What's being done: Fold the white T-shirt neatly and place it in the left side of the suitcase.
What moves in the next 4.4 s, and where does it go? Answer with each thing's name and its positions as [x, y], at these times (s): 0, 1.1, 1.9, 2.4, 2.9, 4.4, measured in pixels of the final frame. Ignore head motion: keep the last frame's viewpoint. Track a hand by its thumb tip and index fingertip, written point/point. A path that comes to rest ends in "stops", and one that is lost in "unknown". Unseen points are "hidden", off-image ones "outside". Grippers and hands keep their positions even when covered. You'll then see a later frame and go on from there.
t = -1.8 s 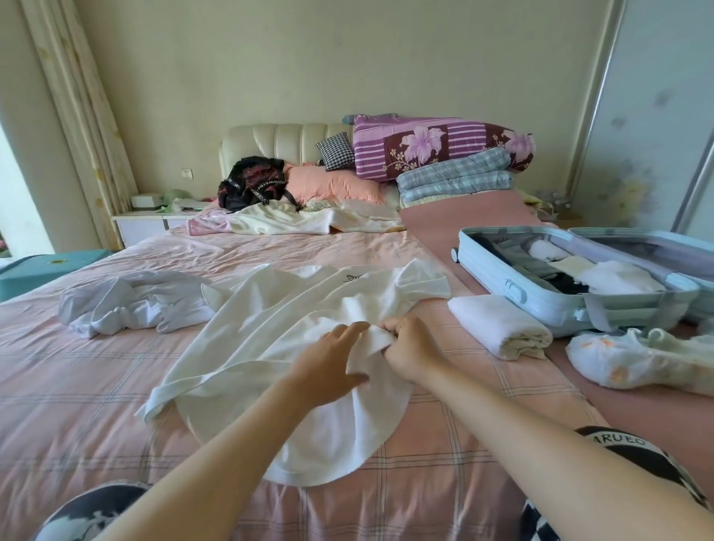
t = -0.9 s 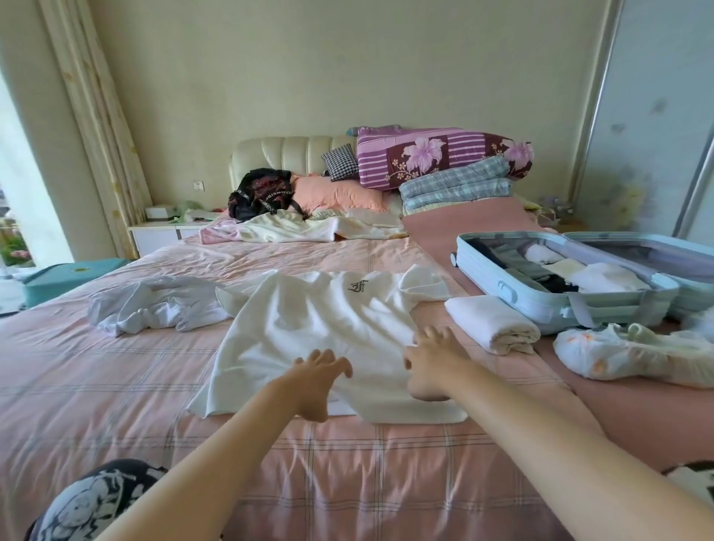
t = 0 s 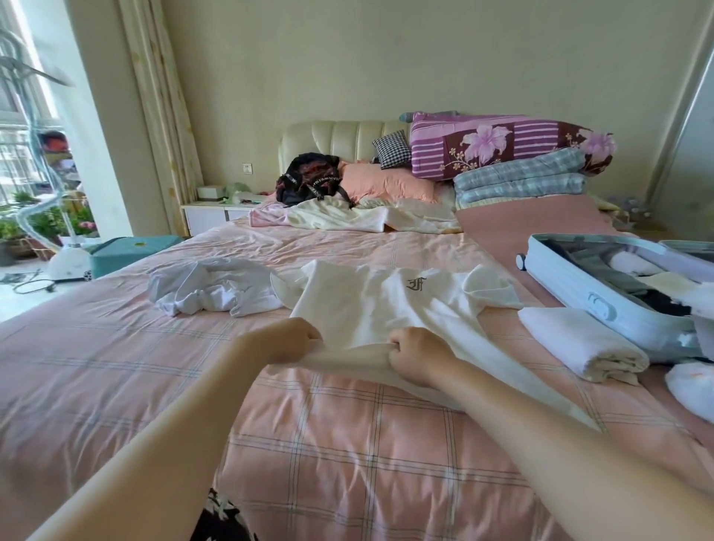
white T-shirt with black logo: [385, 323] [392, 368] [388, 333] [403, 335] [387, 345] [377, 331]
left hand: [309, 340]/[320, 351] [463, 347]/[472, 338] [442, 283]/[457, 275] [462, 283]/[467, 267] [358, 269]/[362, 267] [282, 291]/[278, 286]
right hand: [402, 350]/[402, 358] [526, 374]/[536, 366] [476, 283]/[469, 286] [512, 286]/[507, 281] [411, 273]/[405, 274] [320, 292]/[320, 277]

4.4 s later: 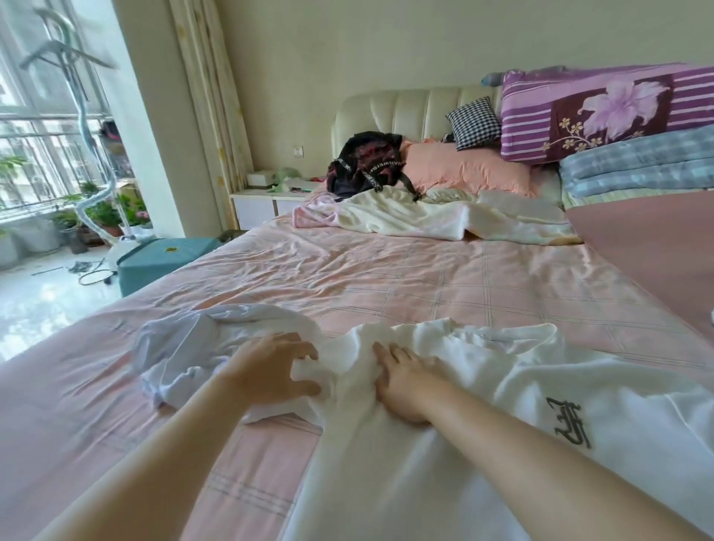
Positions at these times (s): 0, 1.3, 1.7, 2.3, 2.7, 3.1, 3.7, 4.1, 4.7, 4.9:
white T-shirt with black logo: [480, 469] [460, 475] [465, 479] [487, 506] [523, 510] [511, 513] [502, 475] [502, 483] [515, 495] [537, 507]
left hand: [318, 379]/[314, 362] [194, 365]/[209, 368] [234, 385]/[228, 391] [351, 326]/[343, 300] [379, 370]/[415, 371] [424, 472]/[416, 410] [395, 325]/[399, 324] [435, 361]/[427, 357] [493, 447]/[453, 372] [528, 469]/[505, 390]
right hand: [379, 372]/[379, 338] [272, 392]/[280, 363] [269, 408]/[257, 393] [366, 304]/[354, 309] [449, 384]/[469, 359] [514, 363]/[506, 362] [509, 359]/[498, 334] [497, 351]/[495, 320] [481, 418]/[476, 367] [528, 435]/[517, 390]

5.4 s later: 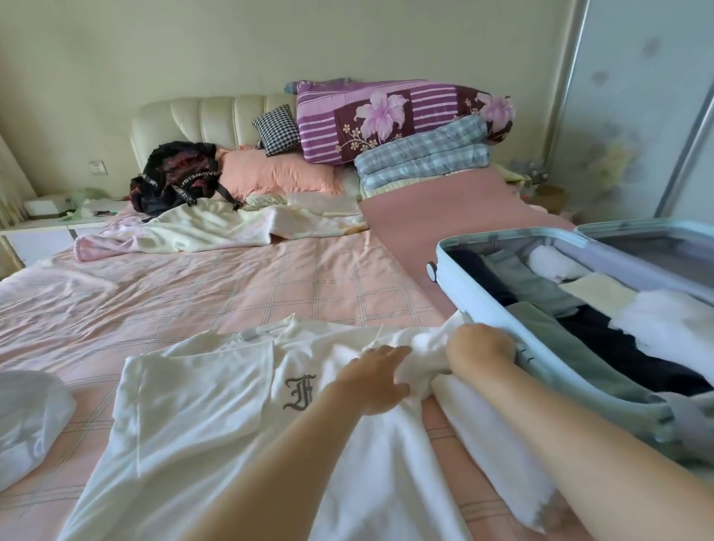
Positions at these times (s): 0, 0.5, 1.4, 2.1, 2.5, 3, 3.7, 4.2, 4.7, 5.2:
white T-shirt with black logo: [273, 452] [267, 460] [271, 479] [271, 451] [262, 454] [230, 496] outside outside outside outside
left hand: [407, 385]/[409, 347] [287, 316]/[292, 299] [258, 409]/[259, 394] [235, 324]/[244, 331] [277, 365]/[283, 359] [175, 441]/[181, 397] outside outside outside outside
right hand: [467, 344]/[468, 337] [330, 298]/[320, 293] [318, 387]/[326, 367] [342, 328]/[332, 310] [301, 354]/[296, 342] [211, 442]/[217, 397] outside outside outside outside

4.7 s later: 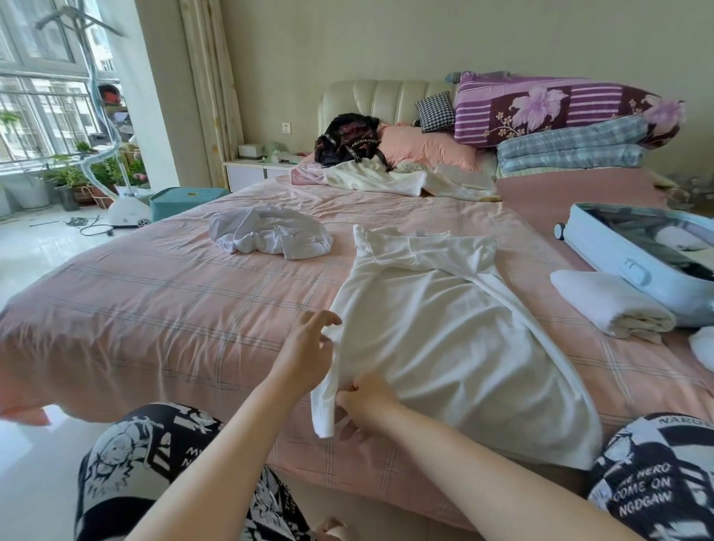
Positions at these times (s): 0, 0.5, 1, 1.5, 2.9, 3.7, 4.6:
white T-shirt with black logo: [441, 329] [444, 335] [437, 333] [443, 328] [442, 339] [423, 332] [430, 293]
left hand: [322, 342]/[341, 327] [358, 380]/[359, 347] [489, 340]/[497, 327] [525, 339]/[523, 345] [523, 428]/[519, 391] [318, 483]/[345, 398] [378, 268]/[403, 269]
right hand: [342, 394]/[335, 406] [359, 403]/[356, 411] [532, 346]/[538, 333] [542, 385]/[540, 372] [555, 485]/[568, 487] [470, 372]/[481, 380] [492, 282]/[485, 270]

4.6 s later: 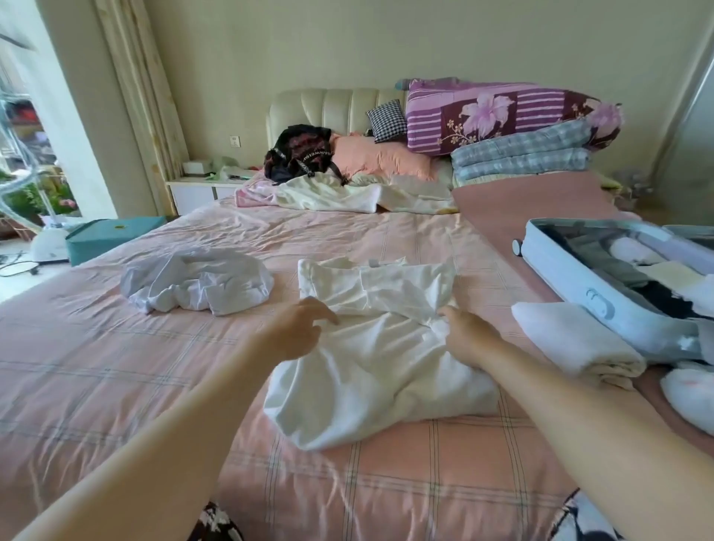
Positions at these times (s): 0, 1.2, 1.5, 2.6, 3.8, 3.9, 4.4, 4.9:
white T-shirt with black logo: [379, 351] [379, 339] [377, 316] [373, 296] [382, 314] [385, 300] [375, 308] [380, 306]
left hand: [315, 328]/[344, 327] [287, 323]/[280, 332] [298, 257]/[311, 267] [364, 306]/[361, 292] [290, 293]/[306, 292] [294, 273]/[308, 270] [355, 281]/[359, 271] [351, 301]/[350, 283]
right hand: [448, 330]/[440, 314] [451, 312]/[452, 318] [454, 271]/[453, 280] [396, 313]/[390, 294] [482, 290]/[482, 295] [479, 268]/[473, 271] [421, 279]/[409, 271] [446, 296]/[441, 291]

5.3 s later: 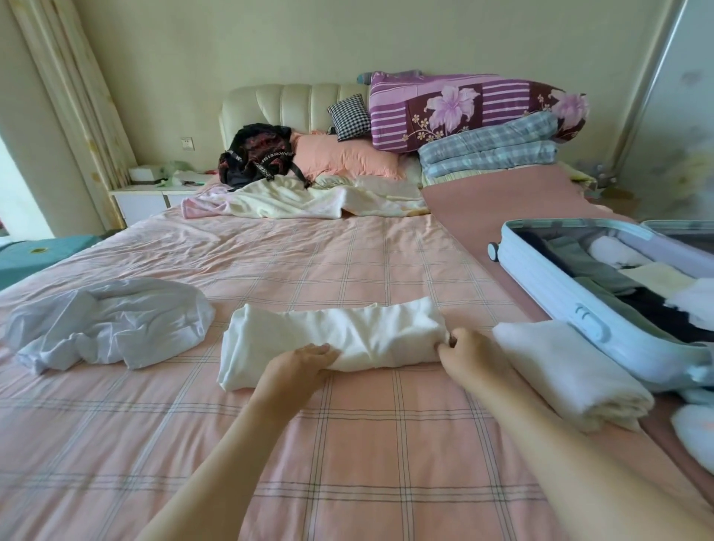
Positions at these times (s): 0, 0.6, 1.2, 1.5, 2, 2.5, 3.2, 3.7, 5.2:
white T-shirt with black logo: [332, 340] [343, 349] [342, 351] [334, 354] [347, 348] [369, 344] [379, 343] [384, 345] [371, 343]
left hand: [329, 370]/[340, 347] [354, 347]/[342, 354] [292, 345]/[280, 325] [281, 350]/[267, 336] [243, 385]/[235, 339] [299, 337]/[281, 298] [346, 321]/[350, 296] [369, 334]/[360, 309] [338, 344]/[316, 324]
right hand: [445, 343]/[454, 354] [445, 326]/[463, 346] [344, 345]/[349, 326] [323, 346]/[322, 326] [287, 370]/[299, 358] [317, 359]/[319, 300] [350, 333]/[360, 306] [419, 330]/[432, 314] [420, 320]/[425, 301]

